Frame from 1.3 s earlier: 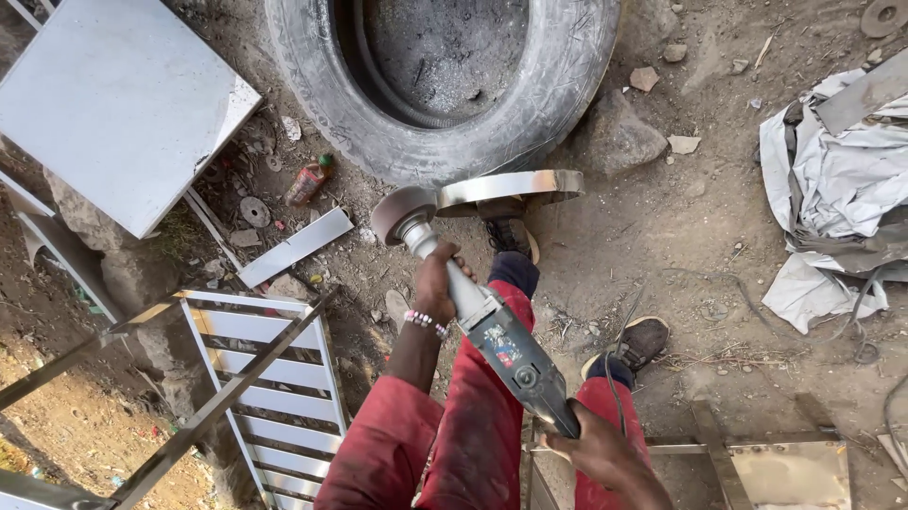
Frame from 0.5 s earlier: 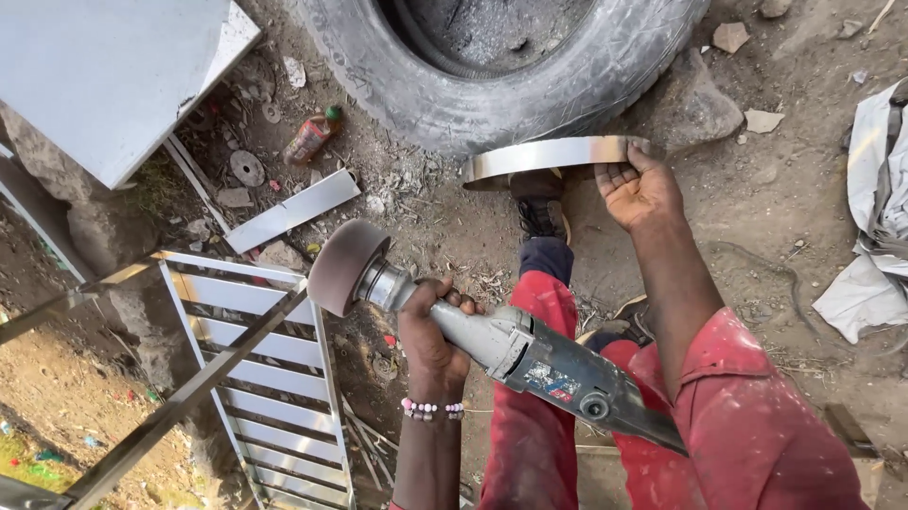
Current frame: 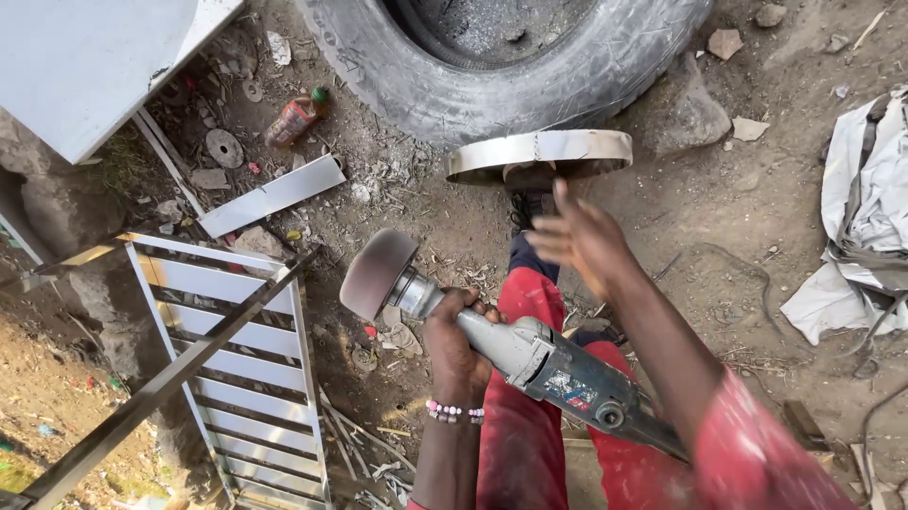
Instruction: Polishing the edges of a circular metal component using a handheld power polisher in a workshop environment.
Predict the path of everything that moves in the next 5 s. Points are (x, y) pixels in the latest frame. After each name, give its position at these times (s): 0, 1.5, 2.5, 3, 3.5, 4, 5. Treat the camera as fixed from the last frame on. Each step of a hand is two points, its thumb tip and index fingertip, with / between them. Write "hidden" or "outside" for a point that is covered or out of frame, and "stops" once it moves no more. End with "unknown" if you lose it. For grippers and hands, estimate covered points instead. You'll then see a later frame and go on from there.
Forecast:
handheld power polisher: (522, 354) (594, 283) (544, 271) (598, 281) (531, 278) (575, 283) (524, 299)
left hand: (477, 295)/(471, 301) (615, 193)/(614, 197) (566, 184)/(556, 185) (626, 200)/(619, 199) (546, 195)/(538, 193) (602, 207)/(596, 212) (542, 222)/(535, 221)
right hand: (560, 178)/(560, 199) (589, 434)/(597, 423) (554, 427)/(560, 413) (579, 430)/(593, 415) (545, 417)/(555, 414) (553, 415)/(568, 399) (532, 430)/(539, 413)

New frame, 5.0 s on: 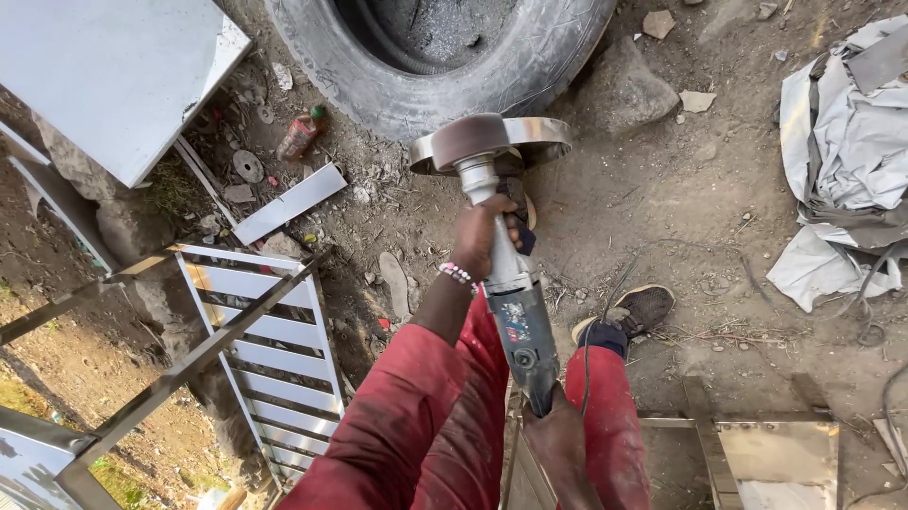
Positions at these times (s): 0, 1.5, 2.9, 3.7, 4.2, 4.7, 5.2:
handheld power polisher: (511, 280) (578, 268) (569, 258) (576, 251) (525, 265) (494, 304) (501, 323)
left hand: (516, 208)/(510, 207) (601, 199)/(595, 198) (585, 186)/(572, 180) (594, 178)/(584, 175) (534, 187)/(522, 186) (458, 238)/(454, 239) (457, 277)/(450, 278)
right hand: (528, 404)/(537, 390) (556, 402)/(566, 387) (558, 399)/(567, 378) (566, 394)/(574, 378) (548, 403)/(553, 382) (600, 275)/(593, 271) (587, 125)/(582, 136)

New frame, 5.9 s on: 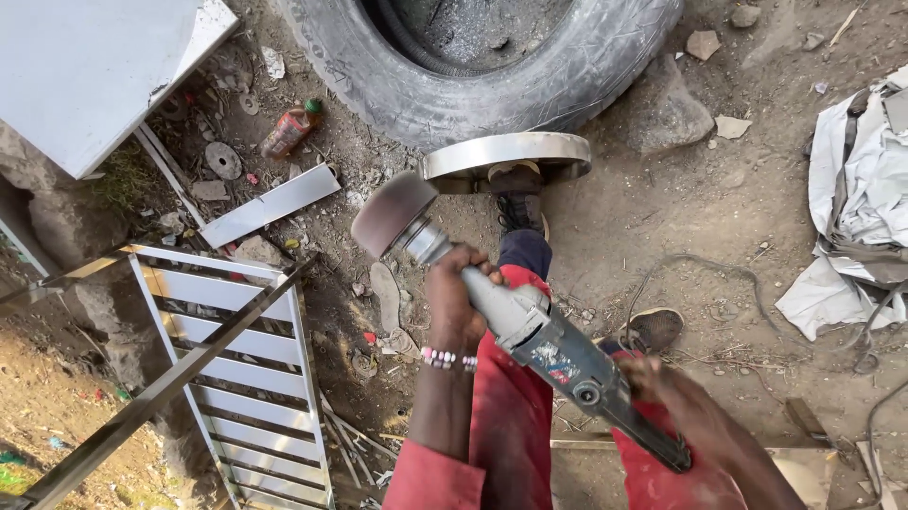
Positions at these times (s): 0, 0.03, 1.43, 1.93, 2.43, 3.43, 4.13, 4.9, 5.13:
handheld power polisher: (525, 326) (528, 320) (503, 280) (590, 278) (532, 273) (483, 291) (553, 298) (566, 297) (510, 294)
left hand: (485, 259)/(477, 257) (489, 251)/(483, 249) (508, 198)/(498, 201) (602, 199)/(601, 200) (535, 187)/(525, 187) (475, 210)/(467, 210) (575, 215)/(567, 212) (590, 219)/(583, 219) (522, 212)/(513, 211)
right hand: (656, 360)/(622, 361) (649, 385)/(622, 373) (524, 433)/(544, 406) (584, 441)/(599, 417) (561, 441)/(567, 416) (535, 443)/(543, 425) (553, 445)/(566, 418) (549, 445)/(568, 414) (527, 445)/(539, 420)

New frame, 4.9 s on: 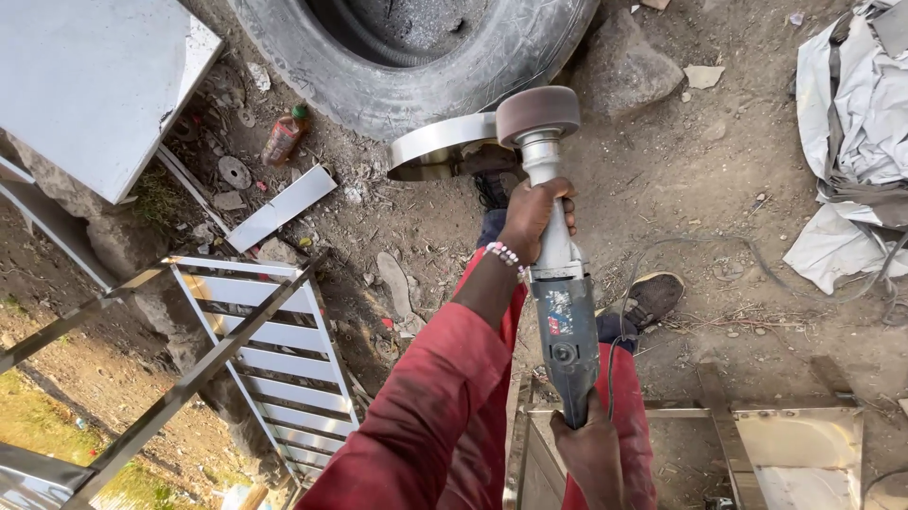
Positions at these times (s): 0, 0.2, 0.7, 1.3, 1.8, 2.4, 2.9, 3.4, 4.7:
handheld power polisher: (559, 272) (501, 274) (565, 249) (481, 249) (482, 265) (594, 252) (575, 242) (575, 242) (517, 258)
left hand: (573, 192)/(567, 193) (500, 194)/(492, 194) (573, 162)/(567, 164) (460, 172)/(452, 169) (468, 185)/(460, 186) (612, 178)/(605, 179) (584, 163)/(581, 164) (579, 165)/(572, 166) (511, 182)/(500, 186)
right hand: (554, 416)/(575, 386) (531, 416)/(544, 392) (574, 418)/(589, 390) (539, 413)/(553, 392) (543, 415)/(551, 396) (582, 400)/(604, 379) (588, 396)/(603, 363) (598, 400)/(611, 370) (571, 408)/(579, 390)

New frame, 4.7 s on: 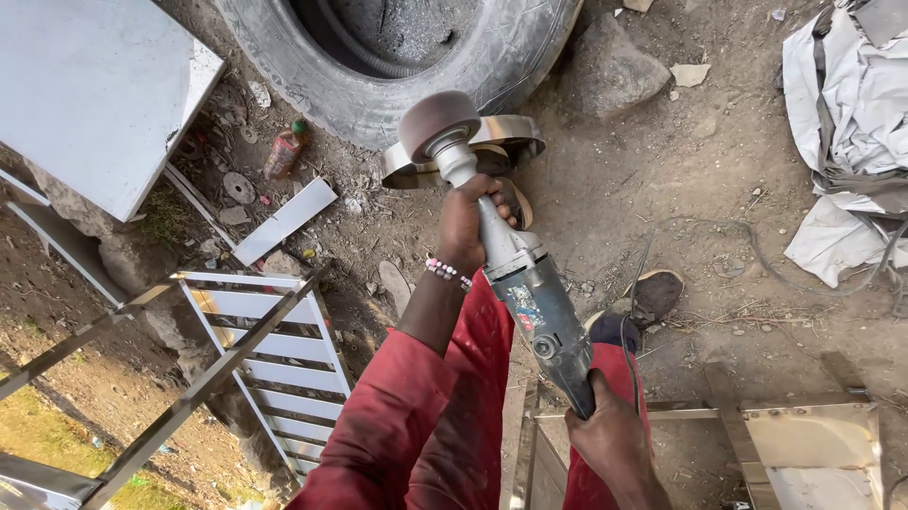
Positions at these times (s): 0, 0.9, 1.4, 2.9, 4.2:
handheld power polisher: (514, 262) (524, 269) (490, 257) (502, 301) (509, 286)
left hand: (504, 187)/(493, 191) (519, 187)/(509, 189) (480, 181)/(470, 181) (474, 224)/(469, 223) (469, 244)/(466, 245)
right hand: (572, 411)/(580, 393) (562, 423)/(570, 396) (539, 408)/(552, 382) (615, 407)/(616, 366) (488, 181)/(493, 181)

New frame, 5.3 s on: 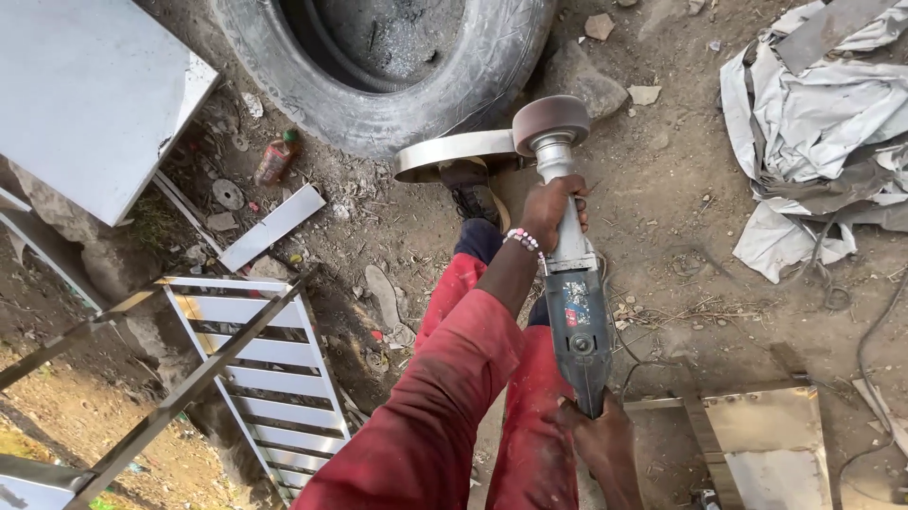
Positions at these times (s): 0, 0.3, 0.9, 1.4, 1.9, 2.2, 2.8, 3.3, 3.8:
handheld power polisher: (570, 264) (548, 271) (470, 263) (557, 248) (479, 263) (494, 271) (508, 282) (511, 273) (514, 281)
left hand: (586, 193)/(579, 194) (564, 194)/(561, 196) (463, 190)/(458, 193) (570, 175)/(562, 178) (474, 190)/(467, 193) (493, 194)/(487, 197) (516, 210)/(508, 207) (513, 201)/(506, 200) (516, 209)/(509, 205)
right hand: (560, 402)/(577, 396) (540, 405)/(557, 397) (507, 397)/(513, 388) (552, 392)/(566, 375) (514, 399)/(522, 385) (520, 402)/(531, 389) (523, 409)/(536, 392) stops

